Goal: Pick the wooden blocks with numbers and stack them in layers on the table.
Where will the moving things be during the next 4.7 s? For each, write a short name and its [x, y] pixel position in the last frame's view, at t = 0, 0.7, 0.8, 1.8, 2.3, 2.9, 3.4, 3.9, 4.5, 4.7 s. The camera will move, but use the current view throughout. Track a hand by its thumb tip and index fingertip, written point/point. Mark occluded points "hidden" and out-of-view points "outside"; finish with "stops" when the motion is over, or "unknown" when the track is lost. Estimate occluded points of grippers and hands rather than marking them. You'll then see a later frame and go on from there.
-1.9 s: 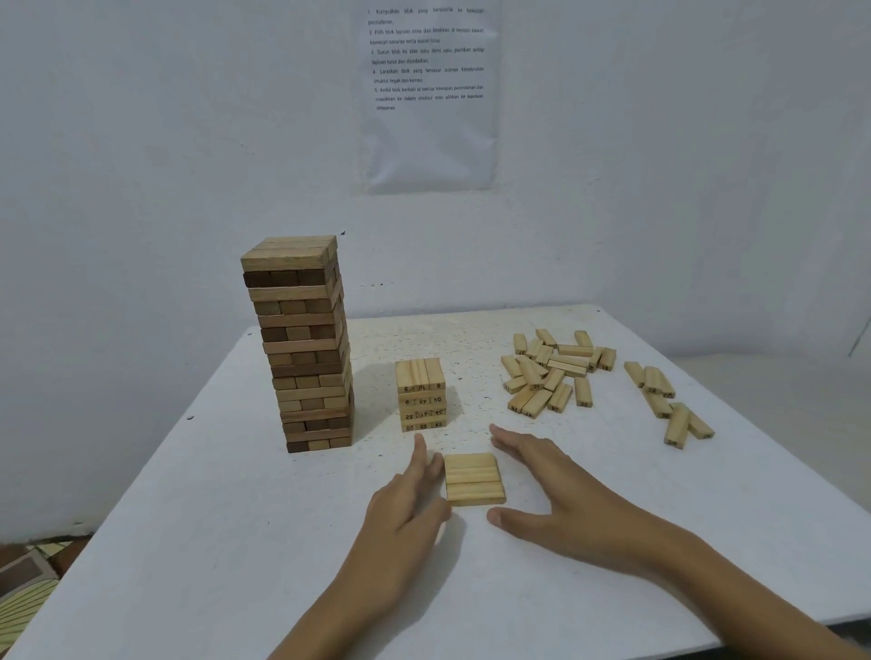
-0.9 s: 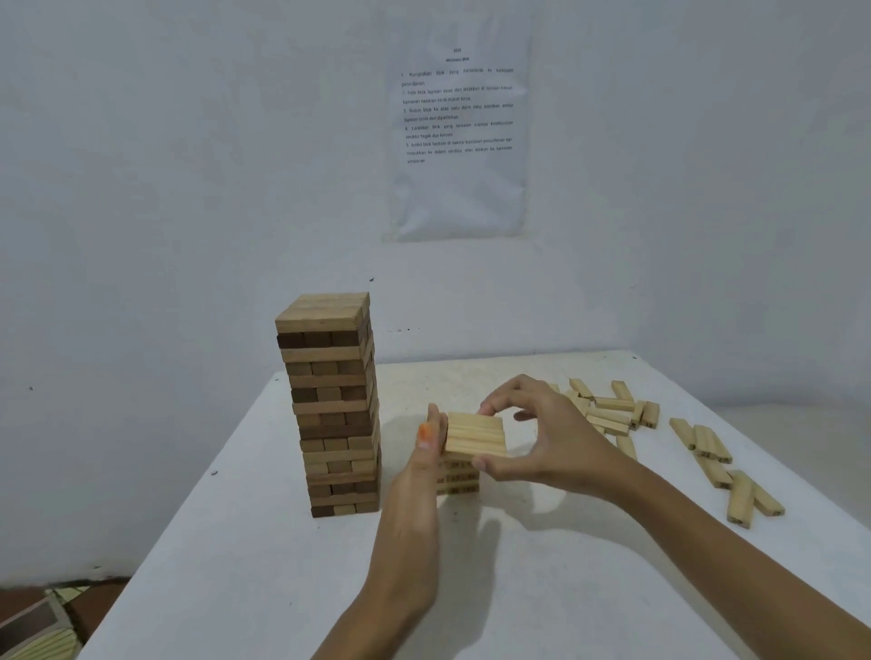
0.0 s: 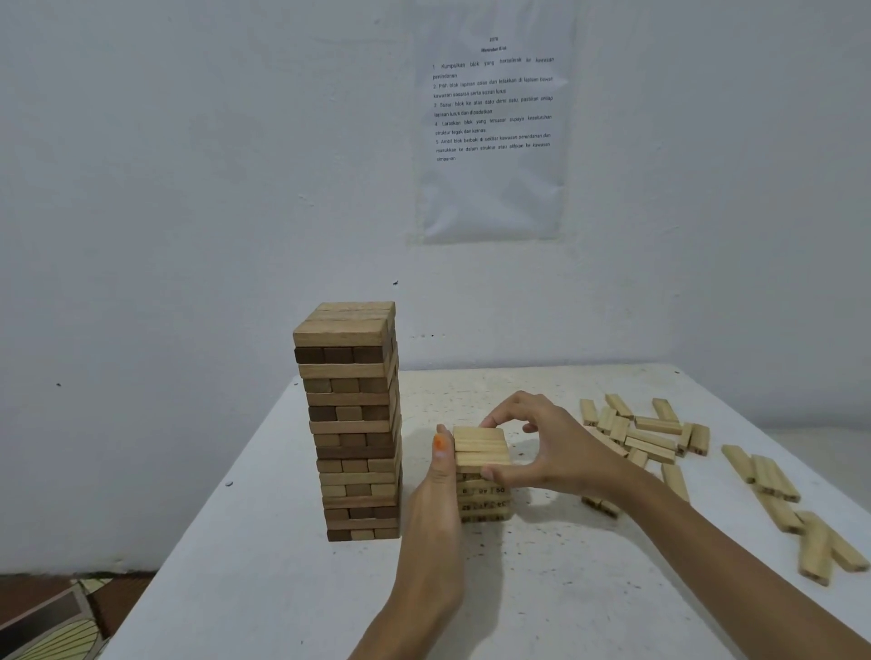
left hand: [443, 440]/[480, 421] [449, 445]/[455, 411] [447, 442]/[453, 411] [466, 469]/[477, 429] [469, 470]/[453, 427] [496, 488]/[475, 416] [551, 506]/[558, 449] [661, 482]/[664, 459] [649, 533]/[651, 498] [628, 532]/[639, 503]
right hand: [478, 472]/[476, 432] [478, 480]/[472, 418] [476, 476]/[471, 423] [496, 462]/[496, 411] [507, 468]/[492, 420] [516, 448]/[507, 406] [592, 436]/[564, 440] [700, 450]/[675, 442] [662, 464]/[667, 447] [668, 479]/[664, 458]

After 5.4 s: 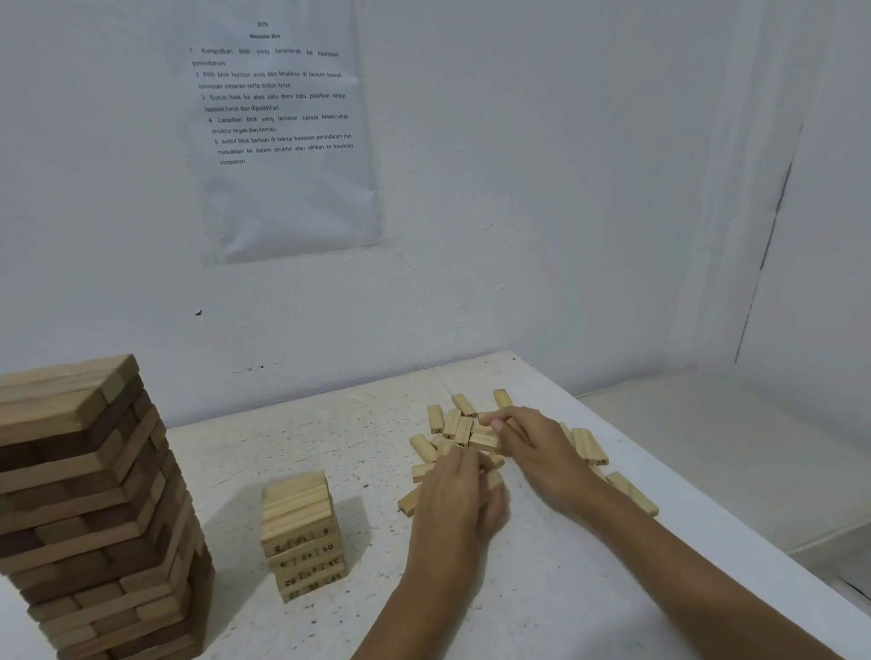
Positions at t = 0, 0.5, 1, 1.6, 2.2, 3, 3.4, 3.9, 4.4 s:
light numbered wooden block: hidden [438, 458] [454, 534] outside outside outside outside outside outside
light numbered wooden block: hidden [478, 469] [480, 506] outside outside outside outside stops
light numbered wooden block: hidden hidden hidden outside [444, 627] outside stops
left hand: [502, 483]/[500, 476] [430, 446]/[440, 438] [458, 522]/[478, 506] outside/[354, 644] outside/[343, 644] outside/[345, 640] outside/[329, 645] outside/[325, 648] outside/[320, 640]
right hand: [495, 416]/[478, 419] [477, 464]/[458, 445] [468, 496]/[466, 494] [384, 603]/[377, 624] [437, 604]/[389, 574] outside/[354, 615] outside/[361, 609] outside/[357, 632] outside/[355, 624]

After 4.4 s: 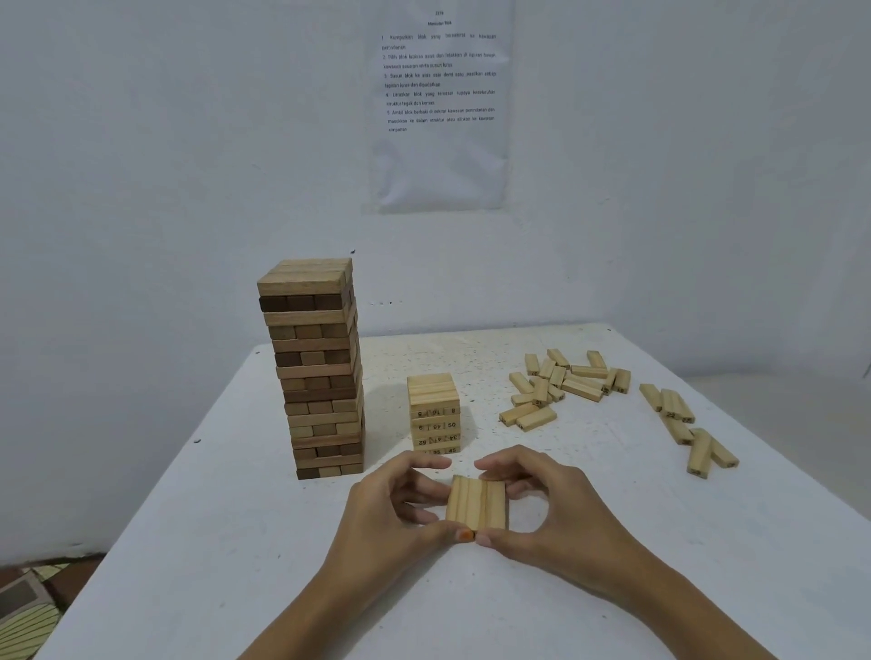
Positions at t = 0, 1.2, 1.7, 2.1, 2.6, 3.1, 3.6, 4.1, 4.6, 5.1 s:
light numbered wooden block: [457, 501] [423, 380] [416, 383] stops
light numbered wooden block: [476, 504] [439, 378] [433, 382] stops
light numbered wooden block: [497, 505] [455, 378] [448, 380] stops
left hand: [471, 539]/[453, 468] [433, 393]/[424, 377] [414, 393]/[415, 366] [411, 394]/[404, 366] [412, 398]/[408, 373] [413, 398]/[406, 374] [392, 395]/[410, 377] [397, 398]/[414, 374] [419, 400]/[416, 364] [547, 405]/[550, 391]
right hand: [474, 541]/[475, 468] [444, 400]/[438, 349] [437, 401]/[428, 352] [436, 409]/[429, 344] [436, 403]/[429, 348] [437, 403]/[426, 355] [446, 426]/[440, 358] [441, 422]/[439, 364] [451, 400]/[446, 349] [576, 330]/[540, 351]

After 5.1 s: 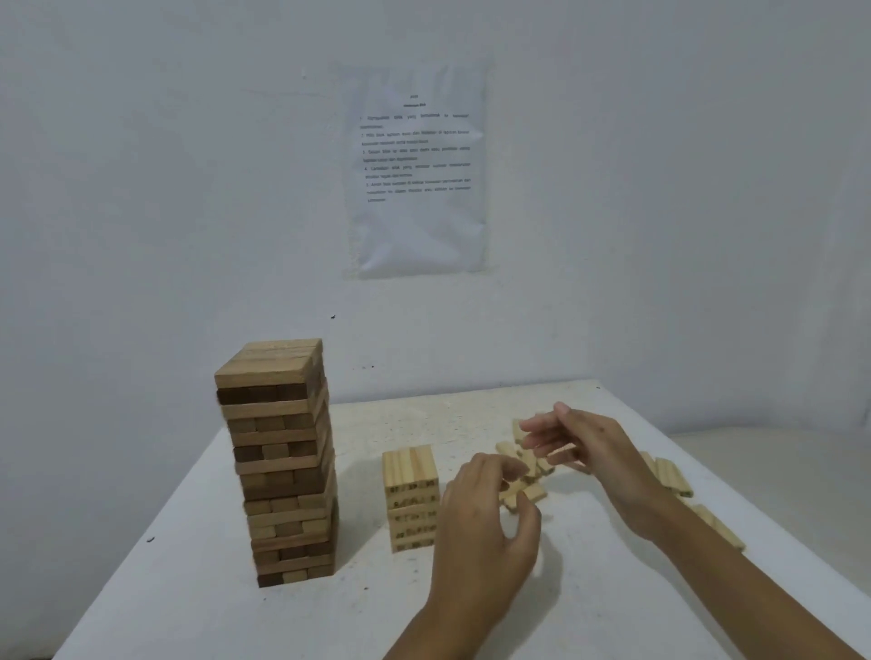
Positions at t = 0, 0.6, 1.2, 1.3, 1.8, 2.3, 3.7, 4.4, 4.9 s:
light numbered wooden block: hidden [514, 487] [518, 492] [513, 484] [524, 468] [519, 553] [438, 629] [446, 656] [467, 654]
light numbered wooden block: hidden [538, 491] [538, 491] [538, 491] [535, 495] [544, 529] [483, 611] [466, 647] [466, 625]
light numbered wooden block: hidden hidden [572, 456] [568, 468] [559, 484] [569, 506] [517, 578] [465, 617] [447, 611]
left hand: [531, 497]/[534, 478] [518, 488]/[519, 467] [534, 488]/[533, 473] [525, 482]/[525, 472] [513, 461]/[534, 459] [519, 518]/[529, 510] [439, 612]/[455, 598] [455, 627]/[432, 610] [452, 630]/[396, 559]
right hand: [559, 405]/[523, 429] [538, 475]/[513, 456] [561, 471]/[549, 455] [548, 475]/[536, 460] [536, 500]/[544, 493] [555, 523]/[555, 541] [514, 560]/[522, 550] outside/[450, 574] [480, 658]/[481, 546]

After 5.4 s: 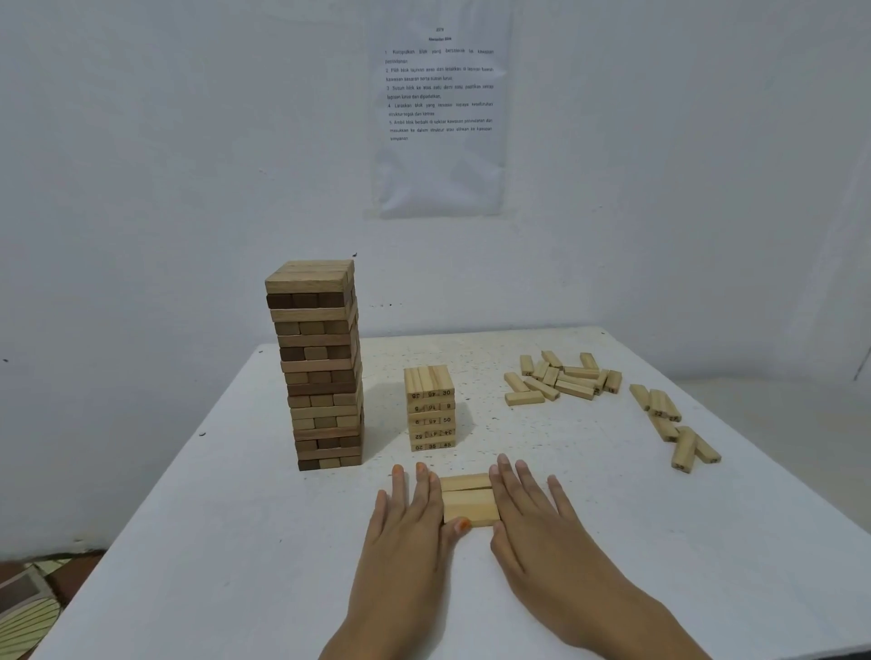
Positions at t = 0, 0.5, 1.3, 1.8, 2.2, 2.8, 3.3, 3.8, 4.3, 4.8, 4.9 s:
light numbered wooden block: [471, 516] [469, 515] [467, 515] [440, 445] [433, 363] [431, 376] stops
light numbered wooden block: [468, 498] [468, 498] [465, 498] [442, 430] [434, 352] [429, 365] stops
light numbered wooden block: [465, 482] [465, 484] [464, 483] [445, 417] [437, 342] [426, 357] stops
left hand: [461, 533]/[437, 452] [460, 527]/[433, 451] [400, 454]/[454, 478] [397, 421]/[420, 399] [392, 346]/[419, 323] [379, 353]/[402, 335] [382, 356]/[394, 336] [386, 355]/[400, 341] [395, 355]/[420, 350] [397, 353]/[429, 351] [398, 354]/[430, 352]
right hand: [499, 511]/[500, 529] [497, 515]/[508, 531] [464, 529]/[450, 461] [437, 465]/[436, 405] [430, 377]/[431, 324] [430, 388]/[423, 338] [430, 391]/[423, 346] [431, 382]/[424, 335] [441, 385]/[447, 348] stops

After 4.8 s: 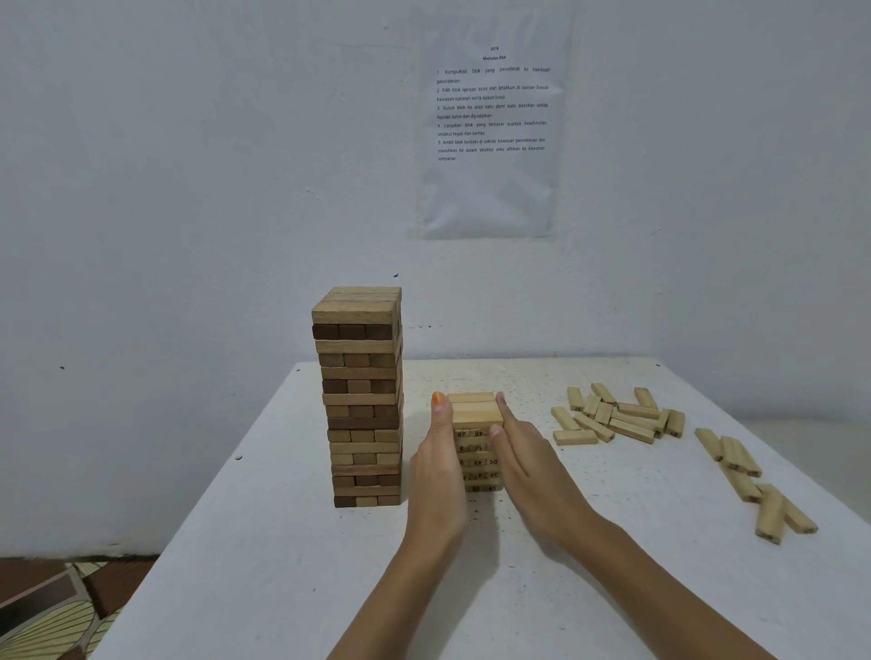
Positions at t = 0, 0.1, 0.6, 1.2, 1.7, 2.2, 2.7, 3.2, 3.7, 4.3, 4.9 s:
light numbered wooden block: [770, 516] [770, 516] [770, 516] [770, 516] [772, 513] [773, 510] [688, 446] [683, 454] [637, 489] [504, 538] [505, 544]
light numbered wooden block: [796, 516] [796, 516] [796, 516] [796, 516] [796, 516] [796, 516] [798, 475] hidden hidden hidden [581, 539]
light numbered wooden block: [732, 453] [732, 453] [732, 453] [732, 453] [732, 453] [732, 453] [732, 453] [731, 449] [663, 489] [539, 551] [539, 546]
left hand: [447, 392]/[483, 392] [448, 393]/[484, 394] [450, 396]/[484, 392] [509, 434]/[507, 392] [688, 476]/[694, 454] [815, 530]/[783, 488] [690, 436]/[710, 452] [677, 441]/[675, 424] [635, 470]/[637, 452] [510, 502]/[514, 500] [501, 510]/[511, 501]
right hand: [490, 423]/[490, 382] [490, 423]/[491, 382] [492, 420]/[490, 379] [553, 386]/[530, 370] [728, 461]/[695, 449] [847, 512]/[806, 485] [785, 473]/[783, 466] [725, 452]/[735, 457] [651, 496]/[642, 472] [516, 516]/[528, 511] [577, 515]/[543, 497]

